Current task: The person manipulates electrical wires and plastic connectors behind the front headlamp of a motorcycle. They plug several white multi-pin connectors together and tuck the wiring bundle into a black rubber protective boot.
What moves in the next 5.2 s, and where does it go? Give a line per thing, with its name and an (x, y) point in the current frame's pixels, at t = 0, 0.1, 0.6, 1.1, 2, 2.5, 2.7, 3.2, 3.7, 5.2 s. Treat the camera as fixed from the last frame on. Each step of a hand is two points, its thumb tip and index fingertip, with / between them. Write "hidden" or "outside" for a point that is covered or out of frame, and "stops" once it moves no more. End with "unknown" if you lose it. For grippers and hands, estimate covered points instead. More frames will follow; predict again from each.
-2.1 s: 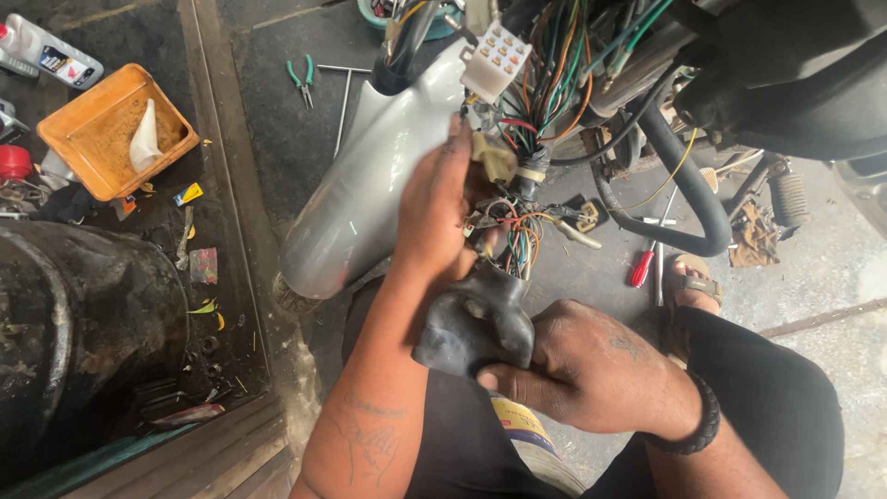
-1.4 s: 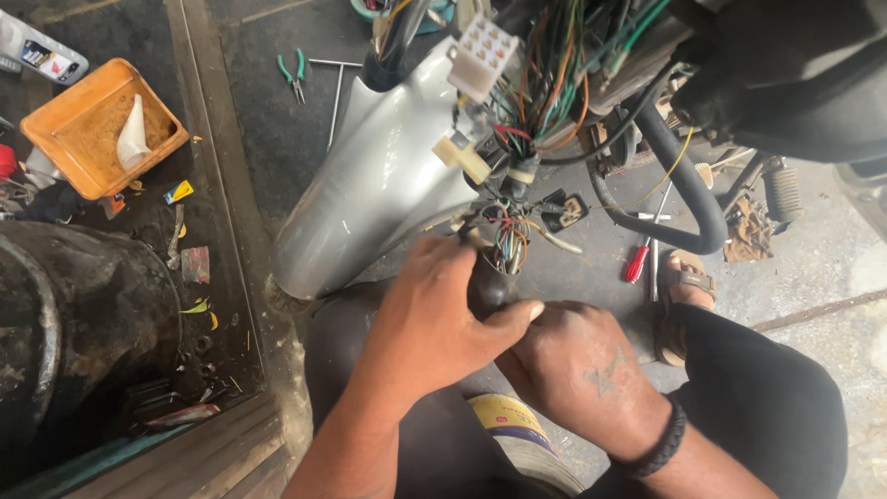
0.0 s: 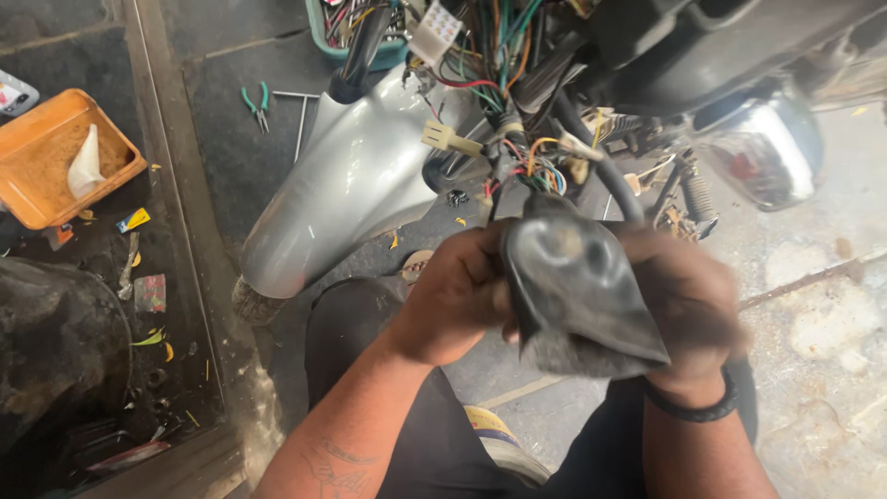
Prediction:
black rubber protective boot: (575, 291) (581, 280) (592, 258) (512, 267) (511, 273) (522, 276) (504, 262) (496, 275) (501, 260) (535, 300)
multicoloured wiring bundle with connectors: (510, 146) (513, 140) (511, 128) (495, 155) (480, 160) (494, 167) (494, 166) (496, 175) (494, 178) (508, 183)
left hand: (507, 295)/(557, 256) (517, 271)/(561, 244) (513, 244)/(565, 248) (496, 214)/(505, 241) (495, 174)/(481, 162) (508, 186)/(498, 170) (509, 190)/(497, 177) (508, 199)/(499, 181) (505, 199)/(498, 178) (524, 196)/(512, 188)
right hand: (741, 320)/(584, 260) (666, 290)/(654, 221) (610, 312)/(654, 211) (510, 290)/(524, 228) (498, 284)/(513, 231) (518, 288)/(517, 233) (484, 282)/(496, 233) (468, 275)/(486, 228) (471, 276)/(488, 216) (506, 327)/(527, 278)

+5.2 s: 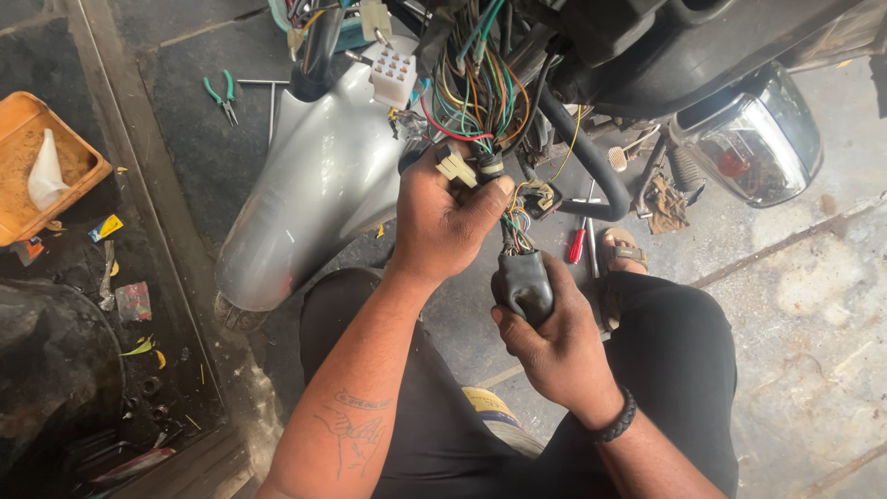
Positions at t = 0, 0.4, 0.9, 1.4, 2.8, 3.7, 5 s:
black rubber protective boot: (524, 287) (501, 285) (501, 291) (502, 271) (506, 263) (475, 263) (485, 274)
multicoloured wiring bundle with connectors: (491, 169) (494, 165) (500, 175) (495, 177) (497, 177) (473, 178) (504, 172)
left hand: (507, 182)/(495, 174) (512, 184)/(498, 172) (515, 200)/(514, 168) (507, 204)/(506, 178) (502, 237)/(496, 158) (497, 258)/(467, 187) (491, 218)/(484, 185)
right hand: (496, 317)/(515, 264) (483, 320)/(529, 256) (503, 303)/(480, 273) (474, 290)/(479, 257) (515, 263)/(523, 229) (508, 227)/(502, 209) (515, 214)/(529, 198)

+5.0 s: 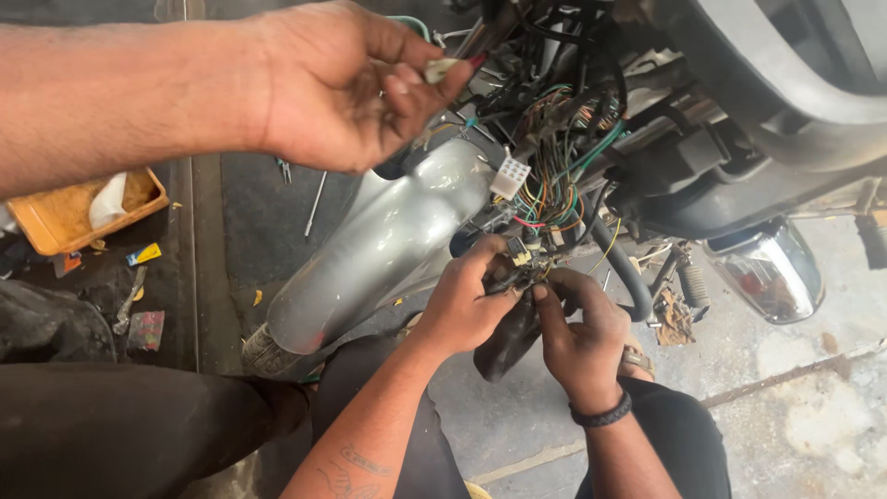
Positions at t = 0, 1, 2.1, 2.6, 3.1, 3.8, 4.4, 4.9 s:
black rubber protective boot: (509, 337) (427, 326) (497, 337) (506, 357) (494, 345) (503, 345) (523, 368) (516, 357)
multicoloured wiring bundle with connectors: (535, 249) (454, 236) (541, 243) (531, 252) (543, 232) (537, 245) (514, 249) (519, 248)
left hand: (519, 287)/(516, 258) (412, 258)/(434, 236) (515, 297)/(532, 252) (487, 289)/(519, 247) (515, 287)/(531, 284) (508, 296)/(515, 267) (506, 281)/(503, 244) (500, 267)/(506, 253)
right hand: (541, 287)/(555, 274) (582, 282)/(587, 256) (529, 329)/(562, 314) (594, 309)/(576, 297) (577, 314)/(564, 306) (525, 346)/(528, 318) (517, 351)/(512, 318) (536, 345)/(514, 314)

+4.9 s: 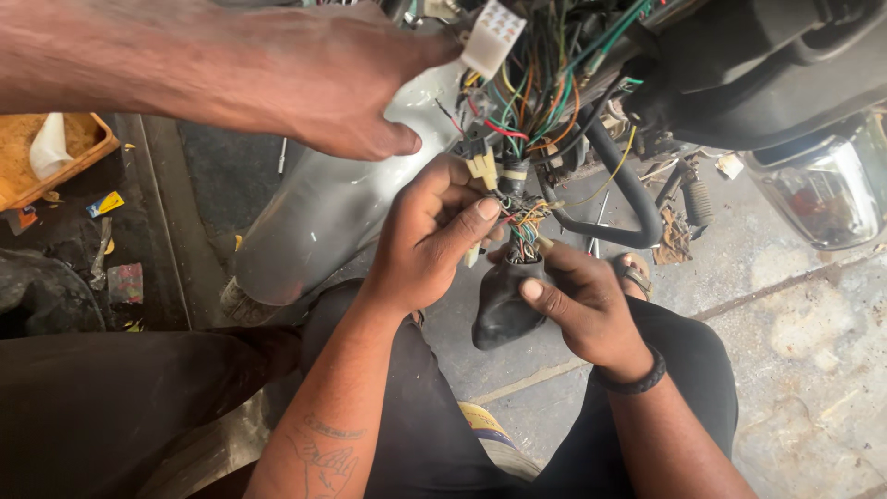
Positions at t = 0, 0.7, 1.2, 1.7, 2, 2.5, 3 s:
black rubber protective boot: (509, 302) (483, 279) (479, 282) (482, 276) (463, 279) (465, 283) (463, 275)
multicoloured wiring bundle with connectors: (513, 177) (521, 177) (521, 185) (531, 186) (528, 189) (526, 192) (525, 196)
left hand: (491, 201)/(498, 184) (503, 218)/(528, 192) (508, 227)/(533, 220) (506, 209)/(508, 155) (508, 223)/(513, 169) (505, 225)/(514, 173) (497, 219)/(508, 176)
right hand: (531, 290)/(507, 256) (532, 244)/(552, 231) (517, 248)/(545, 232) (540, 238)/(542, 238) (543, 257)/(533, 264) (531, 282)/(531, 283) (525, 291)/(531, 292)

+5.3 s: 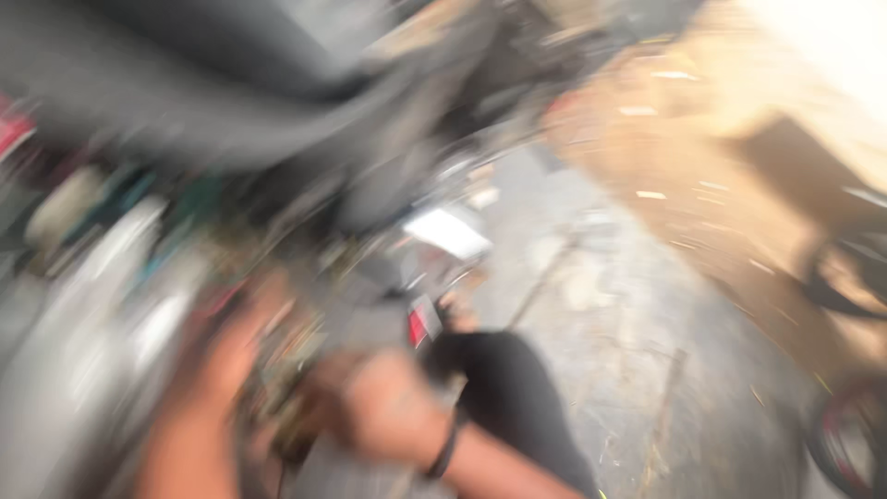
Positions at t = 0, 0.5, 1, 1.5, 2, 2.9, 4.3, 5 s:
black rubber protective boot: hidden hidden (297, 450) (302, 458) (287, 474) (300, 451) hidden hidden
multicoloured wiring bundle with connectors: (277, 340) (224, 337) (271, 316) (275, 323) (268, 326) (264, 320) (269, 328) (259, 348)
left hand: (285, 295)/(290, 304) (238, 308)/(233, 317) (290, 293)/(293, 290) (294, 295)/(296, 295) (279, 306)/(289, 302) (272, 305)/(291, 306) (269, 314)/(284, 323) (244, 330)/(262, 316)
right hand: (320, 415)/(321, 396) (308, 457)/(325, 449) (352, 487)/(373, 485) (358, 490)/(380, 484) (318, 379)/(331, 366) (350, 447)/(371, 440) (339, 410)/(353, 411) (308, 426)/(320, 415)

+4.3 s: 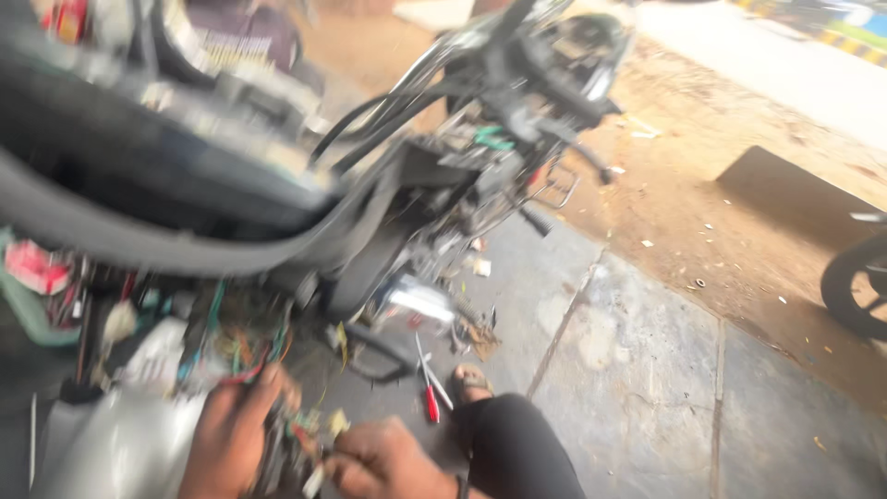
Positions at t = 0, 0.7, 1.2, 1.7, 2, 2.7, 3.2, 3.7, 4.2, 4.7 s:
black rubber protective boot: hidden hidden (295, 489) (302, 486) (290, 485) (301, 477) (321, 468) (300, 484) (312, 476) (318, 476)
multicoloured wiring bundle with connectors: (270, 388) (261, 409) (266, 363) (270, 363) (266, 386) (271, 373) (302, 353) (293, 356) (275, 350) (284, 351)
left hand: (271, 375)/(285, 383) (248, 393)/(265, 378) (273, 348)/(284, 357) (278, 349)/(289, 363) (266, 371)/(281, 386) (267, 358)/(280, 378) (292, 361)/(316, 328) (300, 342)/(314, 344) (287, 333)/(295, 332) (292, 336)/(306, 334)
right hand: (336, 464)/(350, 465) (308, 483)/(319, 473) (349, 436)/(336, 466) (361, 417)/(339, 457) (338, 449)/(334, 446) (359, 458)/(376, 459) (397, 450)/(403, 455) (392, 477)/(400, 498) outside/(425, 494) (404, 438)/(408, 428)

